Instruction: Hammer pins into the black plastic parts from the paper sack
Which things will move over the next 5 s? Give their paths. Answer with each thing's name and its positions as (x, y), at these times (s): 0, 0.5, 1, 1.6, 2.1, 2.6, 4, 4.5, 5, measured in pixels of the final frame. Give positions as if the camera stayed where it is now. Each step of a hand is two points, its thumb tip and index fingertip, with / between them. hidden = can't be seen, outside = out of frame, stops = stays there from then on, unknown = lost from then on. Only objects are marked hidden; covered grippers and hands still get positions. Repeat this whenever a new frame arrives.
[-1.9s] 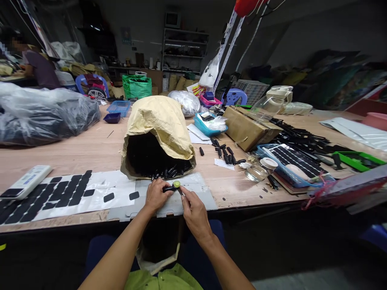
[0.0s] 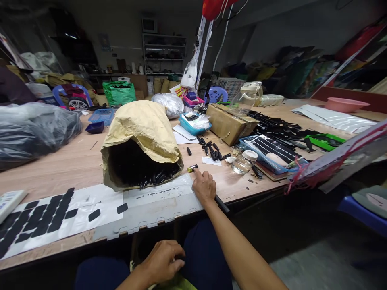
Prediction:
small hammer with yellow face and black grip: (209, 189) (208, 188) (208, 188) (185, 204) (177, 207) (199, 189) (203, 186) stops
left hand: (181, 260)/(185, 257) (141, 177)/(138, 174) (159, 194)/(158, 192) (158, 196)/(159, 192) (158, 196)/(159, 193) (158, 198)/(159, 195) (171, 248)/(172, 241) (141, 177)/(139, 180) (136, 184)/(137, 181)
right hand: (198, 178)/(196, 169) (197, 178)/(195, 169) (197, 178)/(195, 169) (179, 194)/(174, 184) (170, 198)/(164, 188) (193, 181)/(189, 173) (193, 176)/(192, 168) stops

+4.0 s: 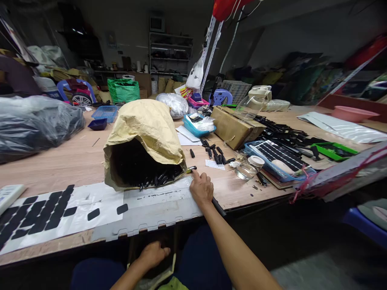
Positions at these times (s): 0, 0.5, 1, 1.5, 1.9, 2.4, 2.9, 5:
small hammer with yellow face and black grip: (206, 190) (205, 191) (205, 191) (205, 191) (205, 190) (182, 213) (176, 215) (204, 192)
black plastic part: hidden hidden (140, 183) (158, 197) (158, 198) (160, 197) (157, 197) hidden
left hand: (170, 252)/(171, 244) (142, 178)/(140, 180) (137, 185)/(138, 181) (159, 200)/(161, 194) (161, 199)/(161, 196) (162, 198)/(163, 194) (161, 199)/(163, 198) (173, 263)/(174, 258)
right hand: (195, 180)/(194, 170) (195, 180)/(194, 170) (195, 180)/(194, 171) (195, 180)/(194, 171) (198, 178)/(195, 171) (176, 205)/(171, 193) (170, 207)/(163, 195) (194, 181)/(192, 172)

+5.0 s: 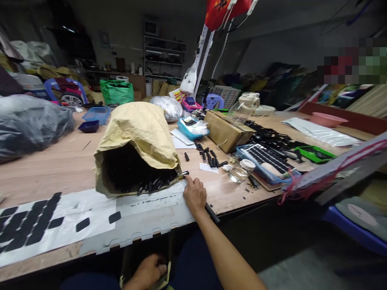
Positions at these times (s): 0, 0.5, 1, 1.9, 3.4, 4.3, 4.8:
small hammer with yellow face and black grip: (199, 196) (199, 196) (198, 195) (184, 209) (174, 213) (207, 199) (206, 198)
black plastic part: hidden (138, 188) (137, 198) (155, 202) (153, 202) (154, 202) (163, 259)
left hand: (168, 272)/(169, 266) (144, 189)/(144, 188) (139, 200)/(138, 198) (153, 204)/(154, 200) (152, 206)/(153, 201) (152, 205)/(152, 203) (162, 265)/(164, 261)
right hand: (189, 185)/(187, 176) (189, 185)/(187, 176) (188, 185)/(187, 176) (178, 199)/(174, 188) (166, 204)/(161, 194) (196, 185)/(194, 178) (195, 186)/(193, 178)

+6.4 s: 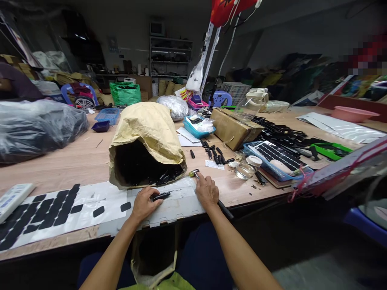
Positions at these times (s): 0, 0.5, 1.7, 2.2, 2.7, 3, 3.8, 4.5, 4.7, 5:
small hammer with yellow face and black grip: (210, 194) (183, 209) (210, 195) (209, 193) (208, 193) (208, 193) (208, 193) (184, 207) (182, 209) (177, 210)
black plastic part: (161, 197) (161, 197) (163, 197) (175, 250) (172, 246) hidden hidden hidden hidden hidden
black plastic part: hidden hidden hidden hidden hidden (159, 187) (161, 195) stops
left hand: (161, 199)/(160, 196) (160, 200)/(160, 196) (162, 198)/(160, 196) (175, 253)/(174, 251) (178, 257)/(179, 252) (167, 191)/(166, 190) (161, 197)/(161, 195) stops
right hand: (200, 180)/(199, 174) (178, 199)/(172, 190) (200, 180)/(198, 175) (198, 180)/(197, 173) (198, 180)/(197, 173) (198, 180)/(197, 173) (196, 179)/(196, 172) (177, 196)/(172, 188) (176, 197)/(171, 188) (170, 199)/(165, 191)

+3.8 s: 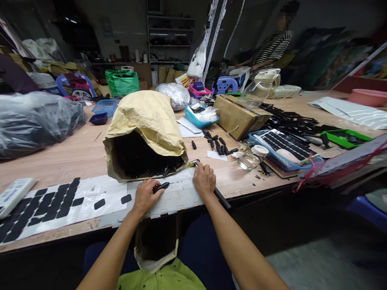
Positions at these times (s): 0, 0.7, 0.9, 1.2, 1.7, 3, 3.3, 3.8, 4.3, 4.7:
small hammer with yellow face and black grip: (209, 184) (184, 198) (183, 201) (177, 202) (211, 183) stops
black plastic part: hidden hidden hidden hidden hidden hidden hidden (153, 171) (162, 189) (160, 190)
right hand: (198, 170)/(198, 163) (178, 188)/(172, 180) (176, 188)/(171, 180) (170, 191)/(165, 182) (202, 170)/(200, 165) stops

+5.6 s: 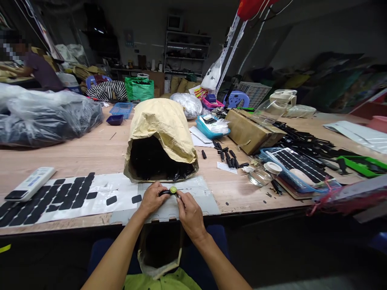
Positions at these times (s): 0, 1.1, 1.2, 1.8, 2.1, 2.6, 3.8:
small hammer with yellow face and black grip: (186, 210) (221, 195) stops
left hand: (169, 194)/(170, 191) (167, 194)/(168, 192) (168, 193)/(169, 191) (176, 242)/(177, 240) (169, 221)/(170, 229) (177, 242)/(177, 239) (170, 194)/(172, 188)
right hand: (181, 198)/(176, 190) (210, 178)/(208, 173) stops

